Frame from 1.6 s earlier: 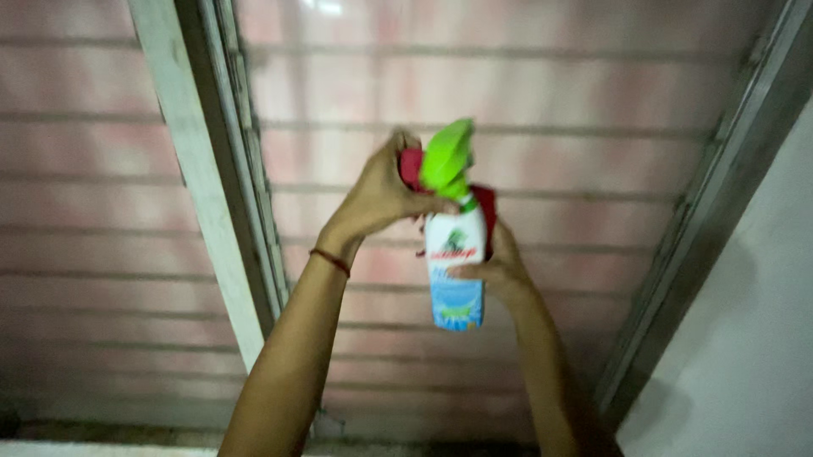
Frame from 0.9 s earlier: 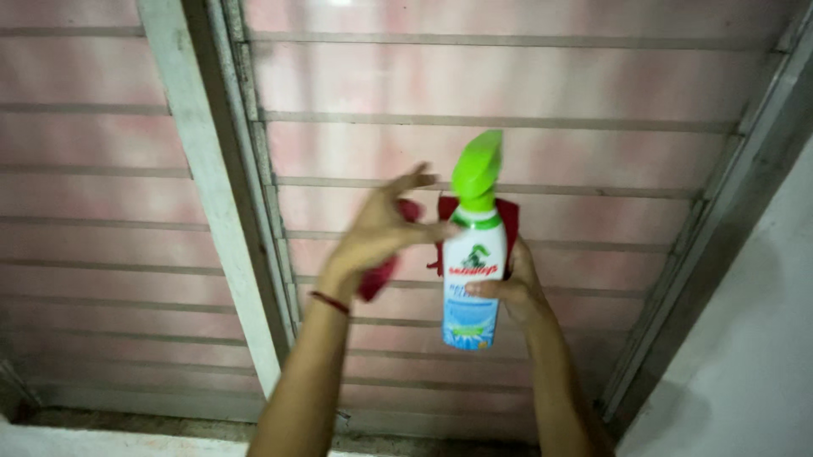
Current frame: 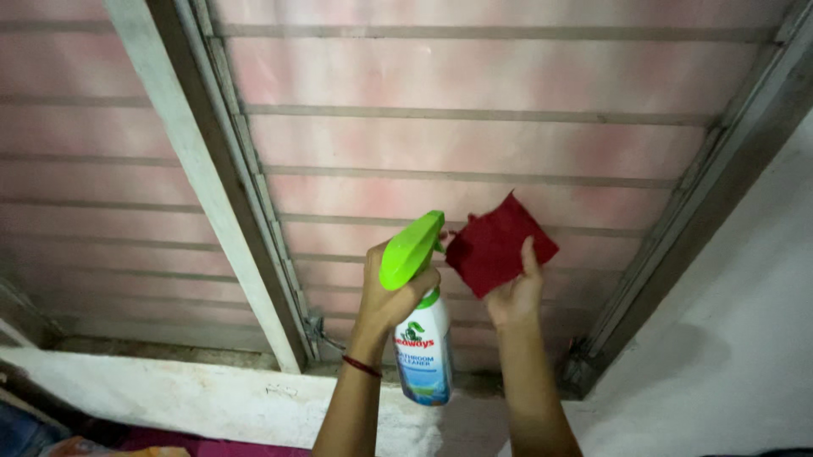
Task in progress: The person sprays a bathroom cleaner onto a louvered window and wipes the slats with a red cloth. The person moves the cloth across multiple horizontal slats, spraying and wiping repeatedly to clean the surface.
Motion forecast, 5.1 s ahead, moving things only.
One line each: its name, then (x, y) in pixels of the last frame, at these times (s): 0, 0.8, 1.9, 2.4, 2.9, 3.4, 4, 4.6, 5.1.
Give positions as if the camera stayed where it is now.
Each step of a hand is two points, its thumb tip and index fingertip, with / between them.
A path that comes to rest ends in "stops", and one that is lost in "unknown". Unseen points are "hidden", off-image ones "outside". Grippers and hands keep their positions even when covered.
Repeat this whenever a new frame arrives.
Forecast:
bathroom cleaner spray bottle with green trigger: (420, 328) (374, 216) outside outside outside outside (753, 451) (793, 343) (689, 340)
dark red cloth: (500, 246) (520, 221) outside outside outside outside outside outside outside
pinkish-red rag: hidden (340, 217) outside outside outside outside outside (705, 359) (603, 360)
left hand: (428, 275)/(437, 238) (390, 130)/(394, 126) outside unknown
right hand: (533, 238)/(502, 221) (537, 214)/(531, 196) outside outside outside outside unknown

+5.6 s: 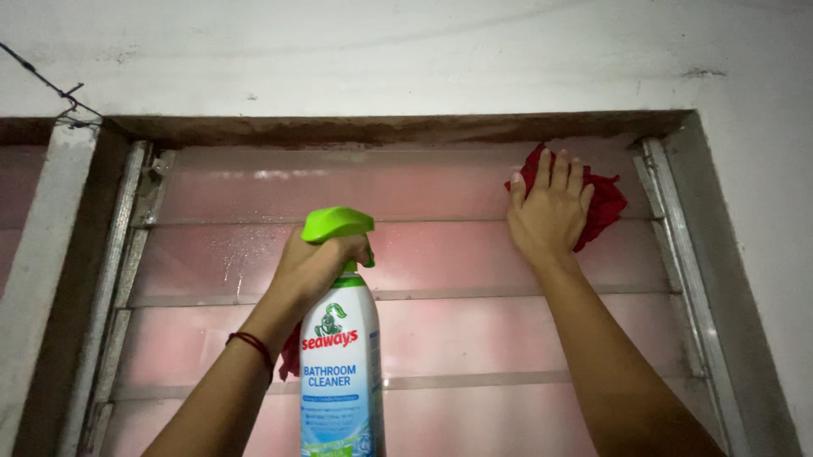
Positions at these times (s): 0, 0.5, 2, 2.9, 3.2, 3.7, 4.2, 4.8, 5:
bathroom cleaner spray bottle with green trigger: (339, 348) (309, 348) (188, 367) (165, 400) (129, 415) (72, 436) (245, 439) (391, 421) (445, 419)
dark red cloth: (570, 196) (534, 199) (405, 199) (289, 185) (256, 183) (210, 238) (539, 258) (626, 244) (622, 227)
pinkish-red rag: (290, 353) (257, 354) (129, 375) (105, 402) (65, 424) (127, 429) (192, 435) (343, 422) (397, 419)
left hand: (361, 252)/(363, 255) (331, 253)/(333, 259) (221, 268)/(239, 263) (211, 295)/(232, 286) (182, 301)/(199, 301) (143, 310)/(183, 287) (286, 320)/(301, 319) (415, 316)/(432, 291) (464, 305)/(477, 302)
right hand: (518, 176)/(551, 154) (482, 178)/(516, 153) (347, 184)/(388, 155) (224, 198)/(240, 154) (188, 197)/(202, 162) (211, 211)/(209, 238) (584, 223)/(557, 210) (695, 202)/(662, 215) (697, 196)/(665, 194)

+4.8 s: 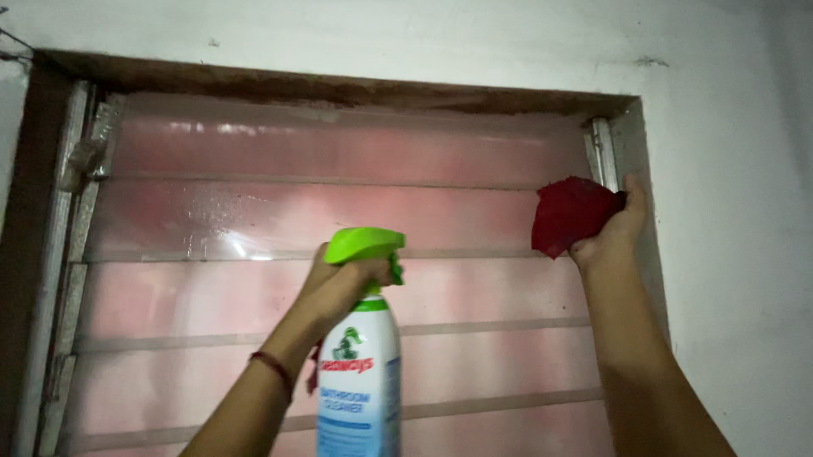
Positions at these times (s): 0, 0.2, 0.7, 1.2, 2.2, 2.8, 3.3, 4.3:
bathroom cleaner spray bottle with green trigger: (358, 367) (407, 364) (395, 362) (421, 355) (388, 348) (300, 348) (263, 353) (311, 367)
dark red cloth: (572, 215) (570, 199) (579, 215) (582, 211) (576, 219) (524, 219) (432, 206) (573, 178)
pinkish-red rag: (314, 368) (364, 364) (350, 367) (377, 354) (342, 353) (250, 360) (208, 368) (258, 378)
left hand: (383, 274)/(399, 251) (428, 265)/(440, 262) (418, 270)/(423, 271) (446, 257)/(452, 256) (405, 246)/(399, 255) (315, 244)/(302, 247) (285, 248)/(274, 249) (327, 267)/(329, 259)
right hand: (631, 180)/(604, 190) (634, 174)/(609, 171) (547, 218)/(579, 183) (563, 214)/(579, 188) (565, 213)/(585, 196) (500, 217)/(514, 199) (404, 210)/(415, 186) (580, 175)/(588, 157)

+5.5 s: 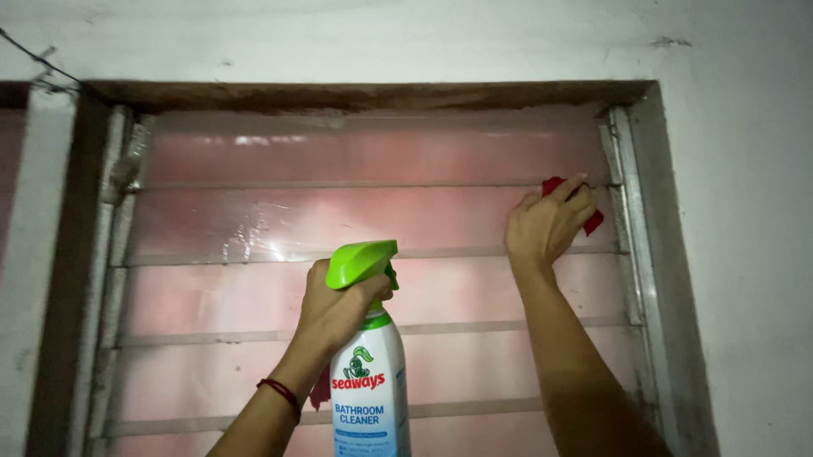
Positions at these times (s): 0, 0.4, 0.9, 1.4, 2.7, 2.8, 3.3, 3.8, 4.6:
bathroom cleaner spray bottle with green trigger: (367, 382) (322, 374) (258, 379) (193, 369) (73, 366) (74, 371) (151, 399) (340, 413) (389, 412)
dark red cloth: (569, 203) (527, 203) (472, 200) (415, 199) (241, 209) (220, 210) (336, 272) (588, 225) (547, 217)
pinkish-red rag: (320, 388) (273, 381) (204, 384) (138, 375) outside outside (87, 408) (298, 422) (344, 419)
left hand: (382, 283)/(388, 282) (340, 276)/(348, 273) (281, 281)/(293, 272) (221, 272)/(234, 270) (111, 246)/(135, 233) (111, 249)/(138, 230) (175, 288)/(200, 273) (350, 314)/(364, 303) (396, 313)/(405, 303)
right hand: (538, 190)/(584, 177) (492, 194)/(535, 179) (439, 196)/(479, 175) (378, 195)/(421, 172) (180, 240)/(212, 202) (169, 242)/(189, 208) (351, 252)/(324, 258) (586, 217)/(611, 204) (527, 207)/(515, 195)

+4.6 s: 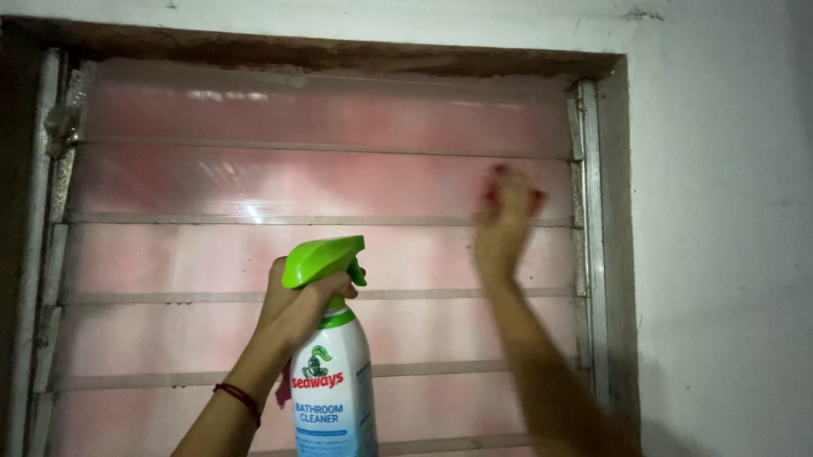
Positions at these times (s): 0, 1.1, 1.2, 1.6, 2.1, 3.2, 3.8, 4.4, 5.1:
bathroom cleaner spray bottle with green trigger: (330, 380) (427, 319) (411, 313) (352, 306) (313, 297) (233, 300) (230, 325) (258, 325) (229, 330)
dark red cloth: (511, 194) (503, 242) (493, 238) (489, 233) (496, 228) (509, 237) (519, 242) (518, 204) (391, 197)
pinkish-red rag: (283, 385) (393, 321) (378, 319) (322, 312) (280, 303) (193, 309) (190, 331) (222, 328) (190, 332)
left hand: (343, 284)/(356, 276) (442, 247)/(442, 250) (424, 244)/(426, 246) (362, 244)/(362, 248) (325, 235)/(327, 240) (246, 233)/(249, 235) (244, 256)/(250, 255) (273, 264)/(282, 258) (244, 267)/(253, 260)
right hand: (491, 184)/(481, 170) (502, 237)/(514, 220) (491, 234)/(503, 218) (487, 229)/(504, 212) (488, 231)/(508, 213) (501, 243)/(516, 228) (525, 231)/(528, 221) (501, 199)/(525, 189) (362, 201)/(396, 182)

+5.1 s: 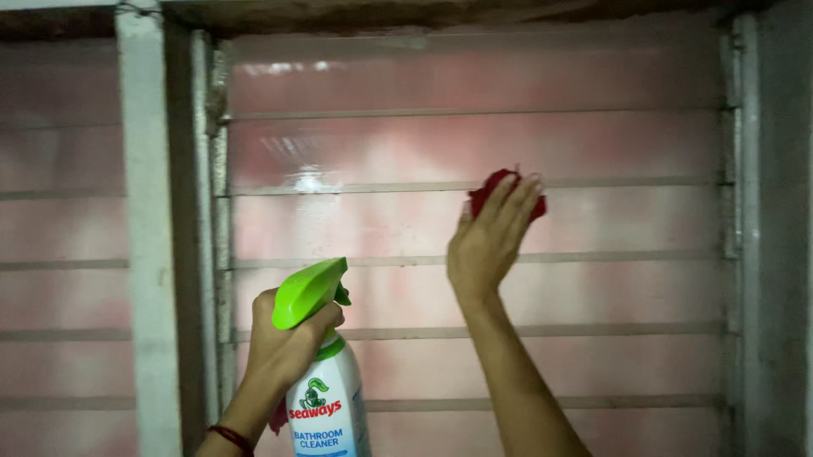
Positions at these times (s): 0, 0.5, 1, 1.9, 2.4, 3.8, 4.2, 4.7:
bathroom cleaner spray bottle with green trigger: (325, 406) (277, 410) (264, 414) (284, 419) (364, 401) (420, 405) (447, 383) (452, 364)
dark red cloth: (507, 197) (407, 201) (319, 211) (342, 260) (464, 259) (646, 240) (664, 255) (518, 255)
pinkish-red rag: (278, 415) (225, 427) (212, 426) (232, 435) (320, 410) (378, 408) (407, 387) (416, 370)
left hand: (333, 314)/(341, 300) (288, 315)/(295, 302) (274, 315)/(283, 298) (288, 323)/(293, 311) (369, 311)/(372, 303) (423, 317)/(429, 305) (449, 297)/(456, 288) (451, 290)/(456, 284)
right hand: (465, 202)/(515, 176) (367, 216)/(410, 178) (297, 243)/(309, 185) (364, 287)/(318, 270) (478, 290)/(436, 266) (650, 238)/(659, 211) (669, 247)/(664, 232) (534, 246)/(525, 235)

